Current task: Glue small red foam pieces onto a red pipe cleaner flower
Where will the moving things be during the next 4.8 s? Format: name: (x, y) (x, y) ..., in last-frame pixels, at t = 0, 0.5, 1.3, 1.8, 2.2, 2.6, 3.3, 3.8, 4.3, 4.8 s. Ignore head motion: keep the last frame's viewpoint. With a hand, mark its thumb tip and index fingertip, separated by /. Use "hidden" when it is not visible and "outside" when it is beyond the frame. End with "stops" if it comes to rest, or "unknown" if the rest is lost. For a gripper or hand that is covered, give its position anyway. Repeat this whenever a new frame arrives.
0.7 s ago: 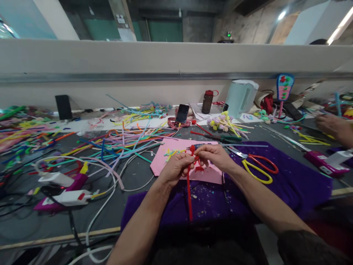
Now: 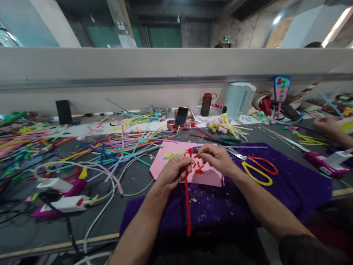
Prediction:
red pipe cleaner flower: (186, 190) (178, 194) (178, 195) (177, 194) (176, 194) (176, 193) (169, 185) (169, 187) (188, 177) (199, 178)
left hand: (192, 159)/(194, 164) (192, 163)/(194, 171) (193, 165)/(195, 172) (193, 166)/(195, 172) (193, 166)/(195, 173) (190, 160)/(193, 167) (189, 161)/(189, 169) (190, 164)/(190, 172) (185, 154)/(189, 158) (190, 156)/(193, 153)
right hand: (201, 155)/(199, 157) (204, 152)/(202, 154) (202, 156)/(200, 160) (202, 158)/(199, 161) (201, 160)/(197, 161) (209, 147)/(201, 144) (196, 165)/(193, 148) (197, 168)/(192, 157) (200, 155)/(200, 155) (192, 164)/(195, 165)

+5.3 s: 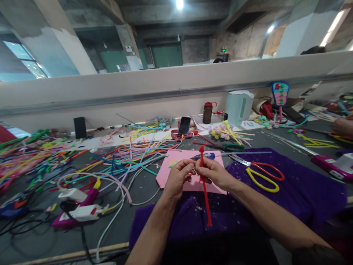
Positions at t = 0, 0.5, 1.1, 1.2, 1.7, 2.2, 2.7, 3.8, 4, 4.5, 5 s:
red pipe cleaner flower: (204, 185) (204, 189) (205, 193) (205, 192) (205, 193) (205, 192) (205, 188) (188, 191) (189, 192) (193, 194) (193, 196)
left hand: (194, 165)/(194, 164) (187, 166)/(189, 155) (188, 170)/(190, 162) (189, 170)/(190, 162) (189, 170)/(191, 163) (192, 171)/(193, 163) (195, 170)/(195, 163) (192, 165)/(193, 168) (194, 166)/(194, 171) (200, 169)/(198, 173) (201, 170)/(198, 174)
right hand: (197, 169)/(199, 171) (194, 177)/(192, 182) (194, 182)/(191, 189) (194, 183)/(191, 189) (193, 183)/(191, 189) (193, 181)/(194, 188) (194, 176)/(196, 184) (199, 166)/(201, 169) (201, 163)/(203, 168) (198, 166)/(198, 170) (198, 165)/(198, 170)

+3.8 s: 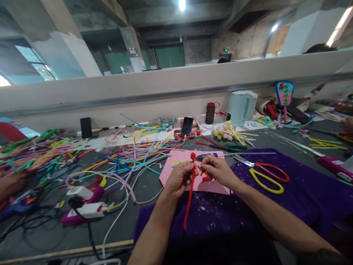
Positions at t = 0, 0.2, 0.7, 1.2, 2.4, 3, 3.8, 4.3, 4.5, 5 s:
red pipe cleaner flower: (191, 190) (192, 191) (196, 194) (197, 195) (189, 190) (191, 189) (188, 187) (189, 190) stops
scissors with red and yellow handles: (256, 169) (256, 169) (256, 169) (256, 169) (256, 169) (256, 169) (256, 169) (257, 169) (259, 167) (272, 169)
left hand: (195, 164)/(196, 168) (197, 166)/(197, 170) (203, 169)/(201, 173) (204, 170)/(201, 173) (194, 165)/(196, 168) (197, 172)/(196, 173) (190, 168)/(190, 168) (192, 169)/(192, 168) stops
right hand: (202, 166)/(204, 169) (204, 163)/(206, 168) (201, 166)/(201, 170) (201, 165)/(201, 170) (203, 161)/(208, 168) (211, 155)/(214, 165) (224, 172)/(217, 163) (267, 176)/(264, 172) (268, 174)/(268, 173) (275, 176)/(275, 170)

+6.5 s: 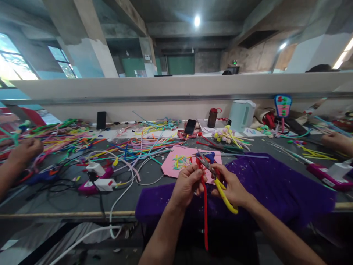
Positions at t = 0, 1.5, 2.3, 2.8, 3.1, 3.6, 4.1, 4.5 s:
red pipe cleaner flower: (205, 199) (197, 219) (199, 215) (199, 215) (199, 213) (193, 212) (195, 204) (195, 202)
scissors with red and yellow handles: (217, 181) (209, 203) (212, 204) (212, 203) (212, 202) (217, 193) (213, 200) (213, 201)
left hand: (201, 171)/(201, 174) (191, 196)/(191, 196) (194, 195)/(194, 196) (195, 194)/(194, 196) (194, 193)/(193, 195) (188, 188)/(191, 191) (189, 187)/(193, 190) (191, 190)/(194, 189)
right hand: (213, 192)/(211, 168) (208, 215)/(204, 188) (211, 216)/(206, 191) (213, 212)/(206, 190) (214, 210)/(207, 189) (215, 203)/(212, 182) (212, 210)/(208, 186) (212, 211)/(208, 187)

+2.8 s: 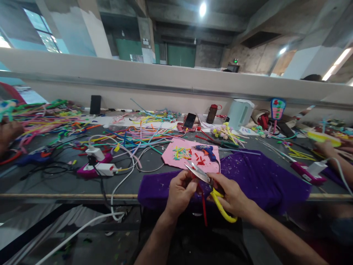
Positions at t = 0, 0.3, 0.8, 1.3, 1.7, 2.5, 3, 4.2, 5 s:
red pipe cleaner flower: (202, 197) (202, 196) (197, 194) (198, 188) (198, 187) (198, 187) (197, 190) (196, 183) (198, 185)
scissors with red and yellow handles: (212, 188) (212, 188) (217, 180) (213, 186) (213, 187) (214, 186) (218, 182) (211, 188) (212, 188)
left hand: (199, 179)/(197, 181) (198, 179)/(196, 181) (193, 173)/(195, 177) stops
right hand: (212, 196)/(208, 177) (213, 195)/(208, 176) (214, 188)/(212, 171) (211, 195)/(209, 174) (211, 195)/(210, 175) (215, 193)/(210, 176) (216, 190)/(213, 173) (212, 195)/(208, 177) (213, 197)/(208, 178)

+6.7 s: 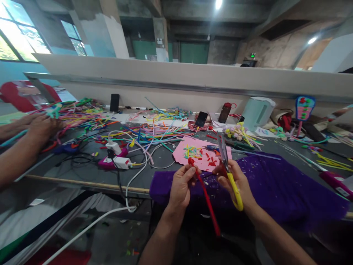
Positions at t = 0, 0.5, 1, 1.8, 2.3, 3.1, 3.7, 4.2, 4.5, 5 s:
red pipe cleaner flower: (206, 194) (209, 196) (209, 200) (212, 201) (213, 201) (208, 205) (209, 195) (211, 195) (203, 191) (200, 187)
scissors with red and yellow handles: (228, 172) (218, 183) (221, 185) (220, 187) (220, 187) (230, 186) (221, 191) (225, 187) (249, 176) (254, 171)
left hand: (196, 169)/(196, 170) (201, 170)/(200, 170) (201, 172)/(202, 174) (206, 175)/(206, 175) (206, 175)/(205, 175) (201, 172)/(202, 174) (204, 175)/(203, 175) (203, 173)/(202, 174) (199, 170)/(198, 173) (206, 171)/(202, 170)
right hand: (218, 179)/(220, 161) (214, 190)/(214, 170) (218, 192)/(217, 173) (216, 193)/(216, 175) (218, 194)/(216, 175) (223, 193)/(222, 174) (218, 197)/(217, 178) (223, 192)/(222, 174) (247, 181)/(249, 167) (255, 174)/(250, 162)

